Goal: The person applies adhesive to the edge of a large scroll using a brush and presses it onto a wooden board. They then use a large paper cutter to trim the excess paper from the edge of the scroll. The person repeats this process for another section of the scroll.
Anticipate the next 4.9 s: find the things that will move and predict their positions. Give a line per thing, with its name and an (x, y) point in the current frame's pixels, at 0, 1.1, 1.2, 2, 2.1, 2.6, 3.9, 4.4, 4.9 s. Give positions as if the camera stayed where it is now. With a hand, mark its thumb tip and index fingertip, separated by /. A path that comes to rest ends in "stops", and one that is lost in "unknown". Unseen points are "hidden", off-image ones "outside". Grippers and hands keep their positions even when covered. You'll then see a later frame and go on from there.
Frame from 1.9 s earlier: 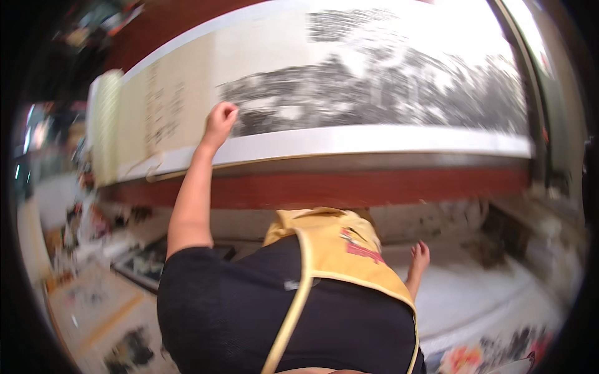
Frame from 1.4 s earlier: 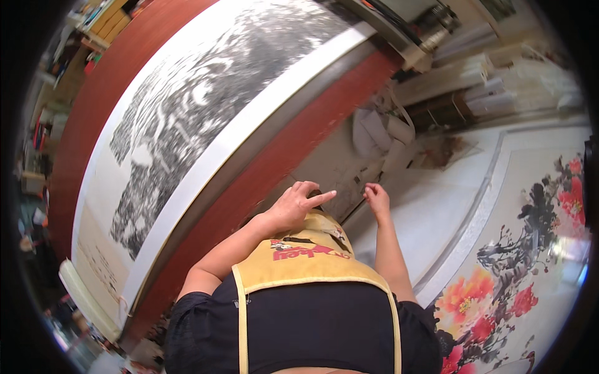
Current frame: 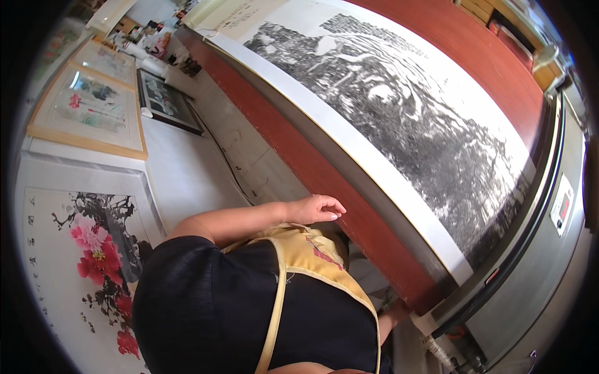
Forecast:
small tacking iron with yellow handle: hidden (390, 159) (384, 146) (306, 72) (302, 69) (299, 77) (264, 79) (260, 77) (255, 73)
long thin tan edging strip: (234, 60) (228, 57) (225, 57) (226, 58) (229, 61) (246, 66) (247, 73) stops
left hand: (335, 217)/(343, 212) (221, 56)/(221, 57) (217, 54)/(218, 55) (211, 48)/(222, 50) (216, 51)/(230, 52) (228, 70)/(229, 71) (244, 69)/(241, 66) stops
right hand: (413, 304)/(412, 297) (377, 168)/(380, 170) (375, 154)/(377, 156) (300, 79)/(299, 83) (297, 74)/(296, 79) (294, 81)/(294, 85) (268, 78)/(269, 77) (264, 76)/(265, 75) (258, 71)/(259, 71)

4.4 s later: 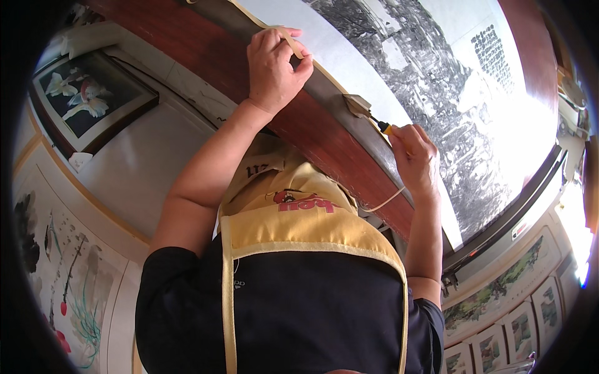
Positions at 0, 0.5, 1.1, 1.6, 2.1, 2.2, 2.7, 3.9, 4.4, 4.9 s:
small tacking iron with yellow handle: (377, 122) (365, 107) (352, 91) (354, 93) (353, 92) (348, 89) (303, 46) (266, 17) outside (260, 10)
long thin tan edging strip: (299, 51) (298, 53) (247, 15) (242, 11) (240, 10) (239, 10) (243, 9) outside outside outside
left hand: (305, 56)/(300, 53) (304, 57)/(301, 54) (261, 16)/(252, 16) (252, 14)/(243, 14) (257, 13)/(246, 13) (257, 13)/(246, 13) (257, 13)/(247, 13) outside outside outside
right hand: (393, 135)/(395, 133) (383, 120)/(385, 119) (369, 105)/(372, 105) (372, 107)/(375, 107) (370, 105)/(373, 105) (365, 101)/(369, 100) (321, 57)/(327, 57) (282, 24)/(289, 22) (259, 4)/(269, 2) (275, 16)/(280, 13)

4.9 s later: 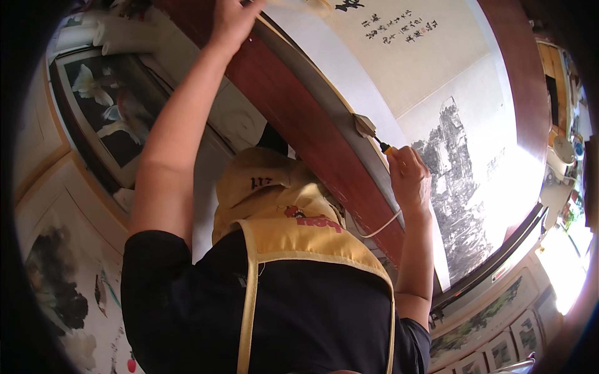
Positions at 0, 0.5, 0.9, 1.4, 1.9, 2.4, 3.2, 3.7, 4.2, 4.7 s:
small tacking iron with yellow handle: (379, 142) (381, 140) (410, 147) (405, 147) (396, 148) (381, 143) (368, 129) (347, 98) (342, 88) (344, 90)
long thin tan edging strip: (264, 16) (283, 29) (283, 29) (308, 56) (325, 65) (298, 47) (297, 46) (299, 46) (268, 16) (264, 11)
left hand: outside (252, 12)/(252, 8) (329, 109)/(341, 107) (329, 107)/(333, 103) (334, 77)/(339, 75) (304, 52)/(299, 49) (304, 53)/(297, 50) (306, 54)/(300, 52) (277, 22)/(269, 20) (272, 16)/(262, 14)
right hand: (391, 156)/(395, 156) (392, 155)/(396, 155) (416, 163)/(419, 162) (412, 162)/(414, 162) (404, 164)/(407, 161) (393, 156)/(397, 154) (381, 141)/(385, 143) (362, 111)/(368, 113) (358, 100)/(363, 102) (359, 101)/(365, 104)

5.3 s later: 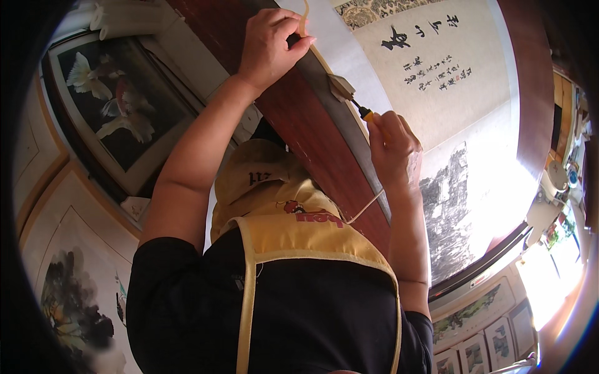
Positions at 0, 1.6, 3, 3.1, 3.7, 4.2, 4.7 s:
small tacking iron with yellow handle: (359, 107) (325, 45) (312, 25) (306, 21) outside outside outside
long thin tan edging strip: (303, 31) outside outside outside outside outside outside
left hand: (308, 37)/(299, 34) outside outside outside outside outside outside
right hand: (372, 122)/(378, 124) (341, 58)/(349, 61) (329, 35)/(336, 40) (323, 31)/(331, 35) outside outside outside

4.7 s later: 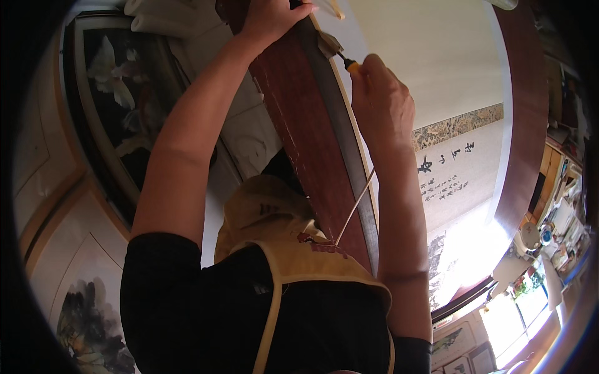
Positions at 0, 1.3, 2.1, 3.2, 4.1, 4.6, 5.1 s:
small tacking iron with yellow handle: (345, 60) (368, 314) (369, 316) (380, 296) (380, 287) (380, 281) (379, 275)
long thin tan edging strip: (312, 15) (325, 93) stops
left hand: (309, 5)/(299, 1) (386, 283)/(397, 283) (387, 287)/(387, 287) (382, 281)/(385, 281) (380, 267)/(384, 268) (377, 260)/(381, 261) (377, 248)/(381, 250)
right hand: (355, 72)/(365, 75) (362, 318)/(363, 318) (363, 320)/(363, 320) (377, 302)/(377, 303) (378, 293)/(378, 294) (378, 288)/(379, 288) (378, 283)/(378, 283)

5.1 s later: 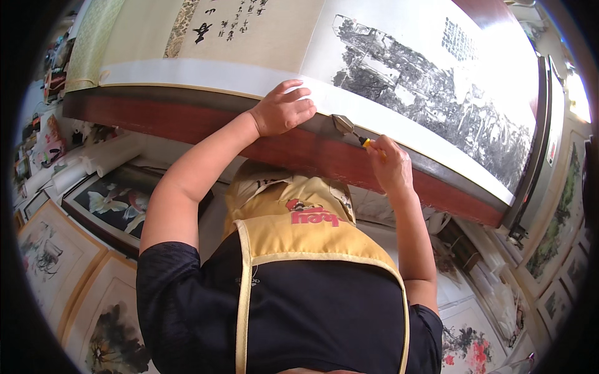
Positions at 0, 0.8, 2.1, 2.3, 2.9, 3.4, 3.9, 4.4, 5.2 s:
small tacking iron with yellow handle: (358, 137) (325, 124) (259, 104) (250, 103) (224, 96) (204, 91) (188, 89) (170, 86) (156, 85)
left hand: (305, 114)/(314, 111) (267, 106)/(275, 103) (215, 95)/(221, 93) (203, 92)/(210, 89) (183, 90)/(189, 87) (171, 88)/(176, 85) (153, 85)/(158, 81) (146, 87)/(151, 82) (129, 86)/(134, 81)
right hand: (370, 147)/(375, 147) (337, 133)/(343, 134) (270, 112)/(277, 111) (260, 110)/(266, 110) (233, 103)/(238, 101) (213, 96)/(218, 94) (195, 93)/(199, 92) (177, 90)/(181, 88) (162, 88)/(165, 85)

